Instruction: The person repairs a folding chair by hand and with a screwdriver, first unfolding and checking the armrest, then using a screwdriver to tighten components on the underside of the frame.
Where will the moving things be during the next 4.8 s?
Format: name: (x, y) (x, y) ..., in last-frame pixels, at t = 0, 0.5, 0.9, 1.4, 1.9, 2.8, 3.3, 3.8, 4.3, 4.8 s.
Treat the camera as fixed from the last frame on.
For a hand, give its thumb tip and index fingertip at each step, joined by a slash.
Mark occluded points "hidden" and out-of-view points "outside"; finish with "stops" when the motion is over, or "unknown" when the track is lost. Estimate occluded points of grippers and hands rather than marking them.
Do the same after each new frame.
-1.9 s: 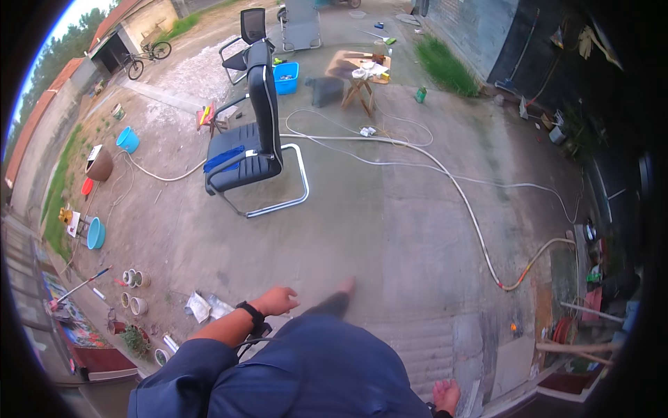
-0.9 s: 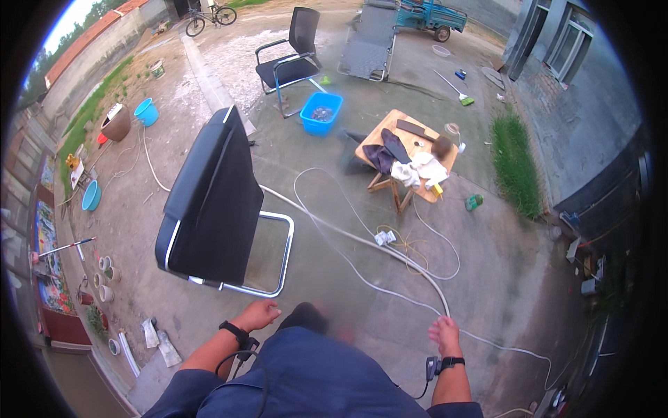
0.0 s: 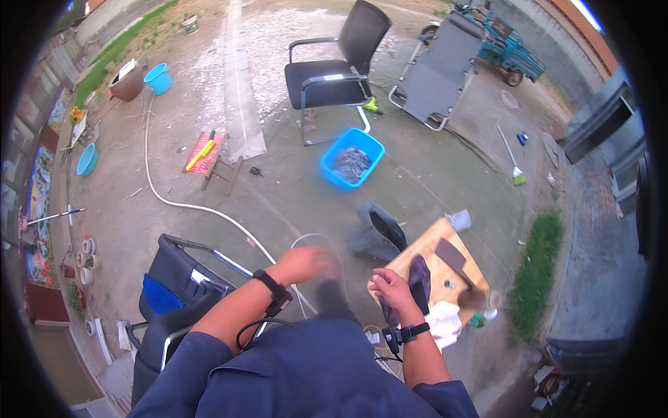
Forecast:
bundle of black cable ties: hidden hidden hidden (326, 178) (326, 178) (331, 179) (329, 168) (311, 138) (328, 117) (334, 122)
left hand: (328, 267)/(324, 256) (269, 227)/(262, 225) (267, 181)/(264, 184) (266, 177)/(266, 179) (259, 169)/(260, 169) (260, 169)/(260, 168) (266, 173)/(266, 172) (274, 177)/(271, 179) (293, 117)/(292, 105) (304, 108)/(302, 109)
right hand: (374, 278)/(373, 273) (373, 205)/(372, 207) (344, 167)/(346, 172) (318, 155)/(320, 156) (314, 175)/(319, 176) (323, 179)/(325, 179) (322, 165)/(323, 166) (302, 133)/(301, 135) (350, 102)/(347, 104) (364, 112)/(365, 118)

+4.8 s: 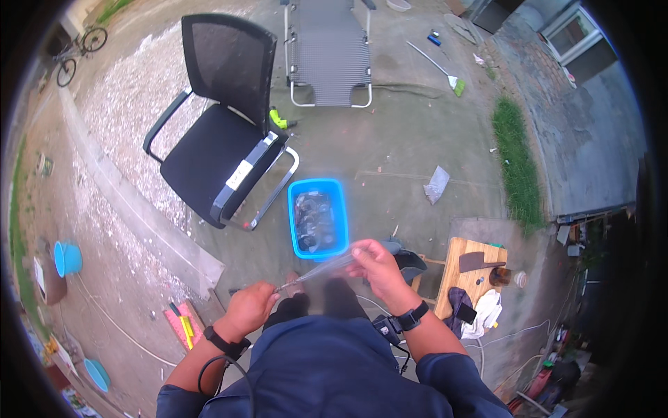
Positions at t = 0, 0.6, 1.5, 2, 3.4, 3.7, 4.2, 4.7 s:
bundle of black cable ties: (316, 273) (374, 267) (448, 190) (461, 126) (446, 25) (434, 12) outside outside
left hand: (276, 297)/(272, 293) (354, 271)/(340, 268) (441, 177)/(434, 176) (458, 110)/(452, 111) (441, 19)/(436, 20) (430, 7)/(426, 9) outside outside
right hand: (355, 253)/(352, 247) (410, 261)/(415, 244) (467, 190)/(468, 189) (474, 125)/(474, 125) (456, 21)/(454, 21) (442, 6)/(441, 6) outside outside

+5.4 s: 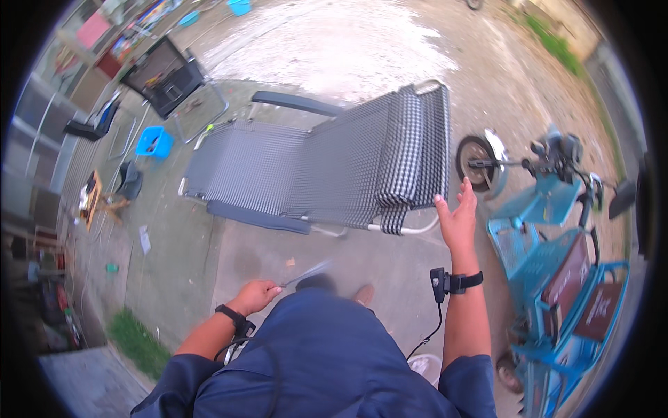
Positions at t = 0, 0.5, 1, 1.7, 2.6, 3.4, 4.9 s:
bundle of black cable ties: (297, 278) (303, 282) (306, 273) (324, 288) (254, 323) (192, 291) (196, 198)
left hand: (280, 290)/(274, 293) (293, 297)/(290, 303) (299, 291)/(298, 299) (322, 306)/(322, 312) (257, 338)/(265, 342) (193, 306)/(201, 312) (188, 212)/(192, 216)
right hand: (438, 200)/(466, 180) (444, 190)/(456, 174) (440, 189)/(450, 170) (439, 170)/(445, 155) (440, 144)/(459, 124) (261, 198)/(269, 184) (191, 196)/(192, 203)

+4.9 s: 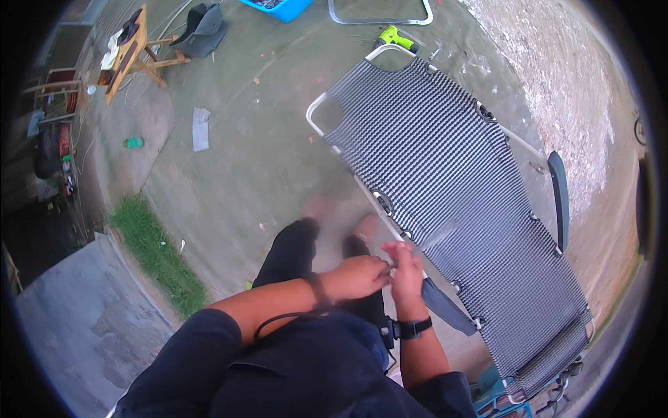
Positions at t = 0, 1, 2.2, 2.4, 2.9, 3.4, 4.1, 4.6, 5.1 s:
checkered folding lounge chair: (480, 230) (472, 211) (466, 228) (468, 233) (466, 233) (479, 235) (479, 235) (490, 236) (485, 241)
bundle of black cable ties: (407, 255) (425, 298) (423, 299) (422, 300) (421, 300) (418, 293) (441, 327) (482, 414) (521, 407)
left hand: (386, 278)/(382, 272) (334, 138)/(328, 130) (432, 111)/(429, 90) (429, 111)/(429, 92) (420, 114)/(423, 93) (420, 142)/(425, 123) (430, 293)/(429, 279) (437, 292)/(433, 279) (437, 292)/(428, 284)
right hand: (402, 248)/(388, 245) (431, 289)/(428, 298) (424, 292)/(423, 295) (424, 292)/(422, 295) (420, 290)/(421, 290) (416, 281)/(416, 283) (437, 322)/(439, 311) (486, 411)/(488, 406) (520, 400)/(522, 400)

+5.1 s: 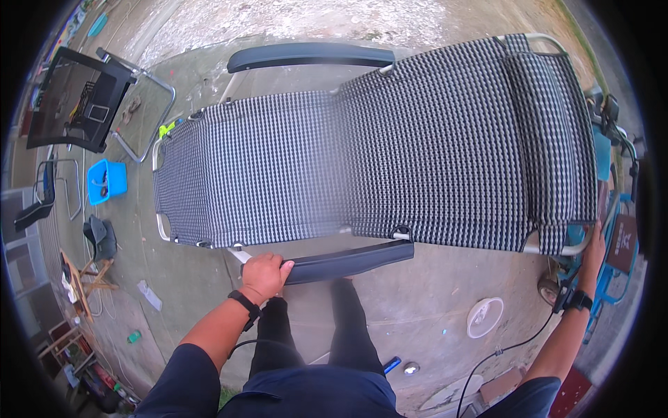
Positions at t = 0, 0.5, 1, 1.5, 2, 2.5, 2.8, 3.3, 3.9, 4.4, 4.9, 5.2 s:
checkered folding lounge chair: (350, 162) (343, 161) (343, 160) (340, 160) (341, 160) (337, 162) (337, 163) (337, 163) (337, 163) (337, 163) (330, 163) (331, 161)
bundle of black cable ties: (602, 228) (601, 225) (602, 224) (600, 226) (601, 226) (579, 269) (488, 348) (457, 352) (478, 316) (410, 297) (397, 269) (385, 263)
left hand: (289, 264)/(277, 266) (295, 269)/(284, 269) (295, 269)/(283, 270) (292, 269)/(281, 270) (291, 266)/(281, 268) (284, 259)/(277, 258) (295, 279)/(287, 263) (333, 316)/(325, 301) (345, 313)/(333, 301) (245, 291)/(257, 293) (260, 273)/(264, 273) (262, 275)/(262, 273)
right hand: (591, 224)/(595, 219) (596, 222)/(589, 227) (596, 223)/(589, 226) (596, 222)/(591, 222) (595, 226)/(595, 222) (573, 271)/(577, 259) (486, 346)/(479, 346) (455, 355)/(446, 356) (484, 315)/(471, 324) (415, 297)/(416, 310) (404, 271)/(406, 286) unknown

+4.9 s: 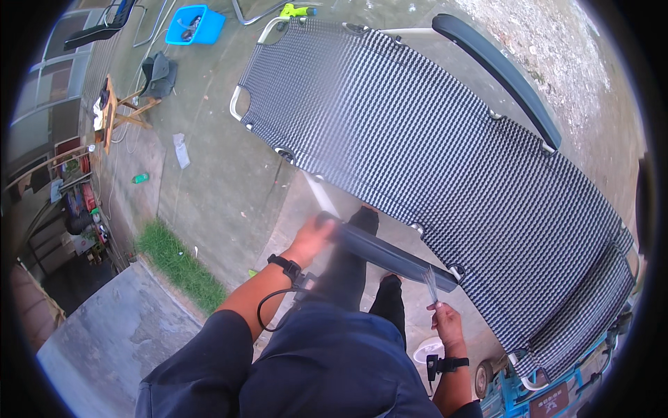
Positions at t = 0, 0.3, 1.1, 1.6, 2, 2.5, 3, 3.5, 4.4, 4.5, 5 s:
bundle of black cable ties: (434, 296) (431, 286) (422, 257) (415, 249) (415, 249) (420, 253) (411, 258) (411, 254) (417, 257) (414, 261) (405, 271)
left hand: (331, 222)/(331, 219) (331, 224)/(328, 217) (347, 225)/(337, 214) (347, 225)/(338, 213) (349, 225)/(340, 213) (315, 193)/(314, 190) (325, 186)/(323, 183) (327, 185)/(320, 185) (359, 97)/(355, 84) (375, 76)/(369, 61) (398, 50)/(394, 40)

